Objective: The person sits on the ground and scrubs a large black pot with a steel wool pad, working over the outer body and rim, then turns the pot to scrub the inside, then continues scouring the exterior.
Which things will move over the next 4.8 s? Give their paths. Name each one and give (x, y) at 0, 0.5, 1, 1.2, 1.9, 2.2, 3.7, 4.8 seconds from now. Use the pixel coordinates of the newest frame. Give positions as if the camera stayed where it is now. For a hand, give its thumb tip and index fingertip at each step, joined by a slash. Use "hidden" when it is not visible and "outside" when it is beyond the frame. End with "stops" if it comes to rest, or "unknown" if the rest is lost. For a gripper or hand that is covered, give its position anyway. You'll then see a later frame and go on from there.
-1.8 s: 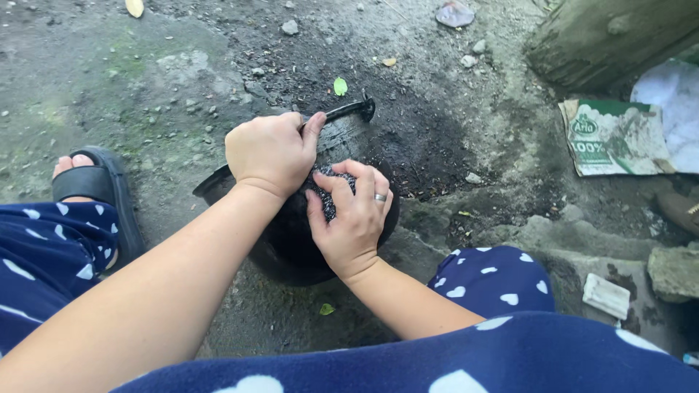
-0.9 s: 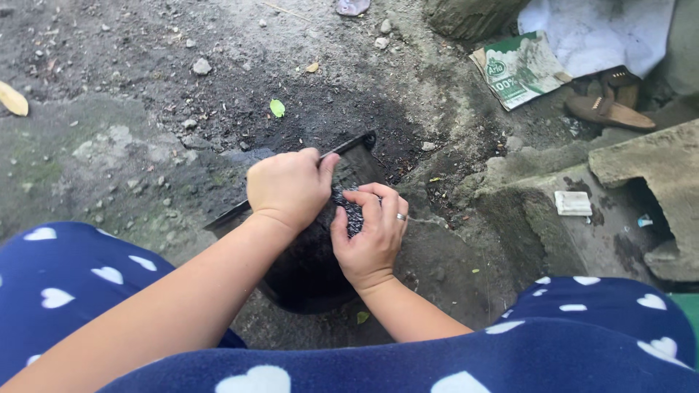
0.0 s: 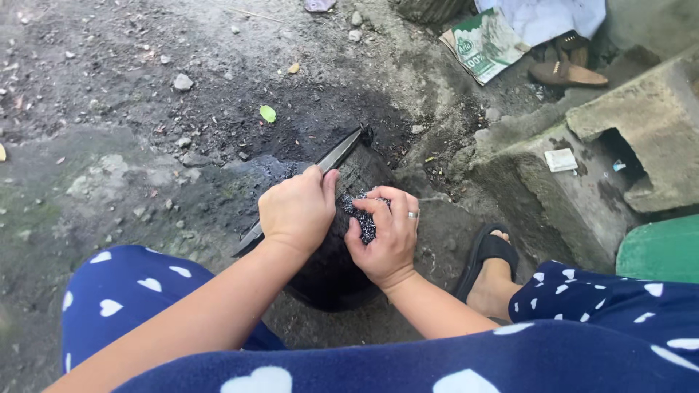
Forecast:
large black pot: (328, 225) (333, 236) (329, 235) (321, 242) (327, 236) (334, 239) (347, 229) (340, 234)
steel wool pad: (364, 216) (365, 232) (351, 226) (333, 235) (351, 232) (361, 233) (397, 164) (351, 169)
left hand: (336, 173)/(318, 191) (324, 195)/(311, 215) (301, 196)/(294, 216) (285, 200)/(281, 222) (309, 194)/(301, 215) (318, 192)/(307, 216) (332, 159)/(318, 178) (329, 162)/(315, 182)
right hand: (354, 220)/(361, 203) (354, 238)/(358, 220) (339, 233)/(340, 218) (322, 240)/(323, 224) (339, 233)/(344, 217) (349, 233)/(356, 219) (387, 161)/(392, 162) (349, 170)/(352, 163)

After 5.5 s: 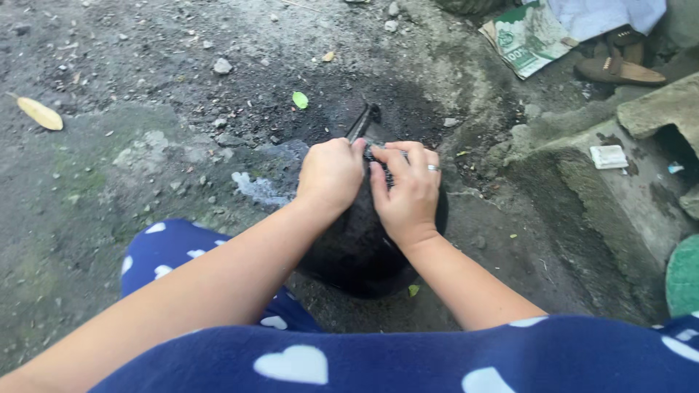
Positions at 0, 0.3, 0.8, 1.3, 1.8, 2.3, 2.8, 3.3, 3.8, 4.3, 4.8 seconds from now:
large black pot: (366, 210) (371, 206) (377, 213) (363, 225) (368, 226) (406, 223) (407, 218) (405, 215) (409, 219) (404, 214) (401, 213)
steel wool pad: (379, 166) (385, 163) (392, 126) (385, 152) (408, 147) (449, 147) (443, 152) (429, 173) (431, 169) (422, 178) (419, 158)
left hand: (363, 138)/(352, 158) (364, 140)/(349, 160) (355, 149)/(338, 174) (345, 158)/(325, 180) (349, 158)/(340, 168) (425, 155)/(395, 171) (412, 147)/(394, 166) (407, 128)/(383, 152) (414, 121)/(391, 159) (407, 110)/(377, 141) (408, 136)/(384, 145)
right hand: (378, 164)/(379, 149) (379, 171)/(380, 155) (384, 125)/(387, 122) (379, 151)/(381, 142) (398, 144)/(401, 139) (438, 140)/(444, 135) (437, 156)/(442, 146) (420, 169)/(426, 164) (414, 169)/(424, 166) (415, 173)/(421, 168) (420, 154)/(427, 152)

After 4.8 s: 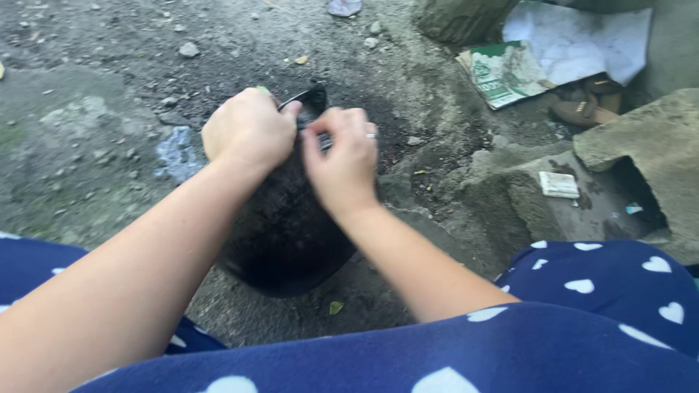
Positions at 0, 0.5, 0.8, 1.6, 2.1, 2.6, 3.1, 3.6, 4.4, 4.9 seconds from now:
large black pot: (289, 196) (285, 196) (287, 195) (283, 197) (278, 201) (268, 197) (269, 196) (270, 198) (271, 196) (259, 196)
steel wool pad: (321, 140) (330, 134) (363, 145) (360, 150) (349, 146) (316, 146) (303, 175) (321, 142) (322, 160) (346, 165)
left hand: (298, 105)/(277, 116) (287, 106)/(268, 122) (281, 108)/(261, 128) (273, 109)/(257, 128) (291, 111)/(273, 132) (279, 101)/(256, 123) (289, 96)/(262, 118) (298, 102)/(269, 123) (294, 100)/(272, 120) (290, 113)/(246, 122)
right hand: (322, 134)/(331, 134) (331, 134)/(340, 136) (358, 136)/(364, 141) (356, 129)/(362, 137) (346, 132)/(354, 139) (314, 137)/(325, 140) (295, 164)/(310, 163) (317, 143)/(329, 145) (309, 153)/(328, 149) (337, 147)/(345, 153)

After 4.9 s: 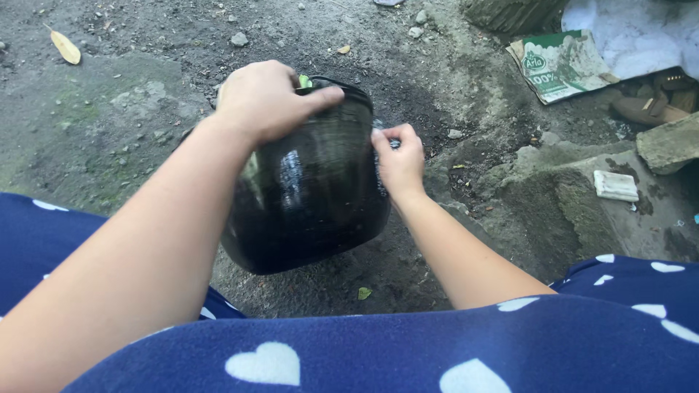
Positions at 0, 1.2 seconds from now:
large black pot: (301, 177) (336, 182)
steel wool pad: (386, 153) (407, 116)
left hand: (336, 97)/(293, 106) (361, 95)/(336, 113)
right hand: (377, 135)/(385, 141) (402, 105)/(406, 113)

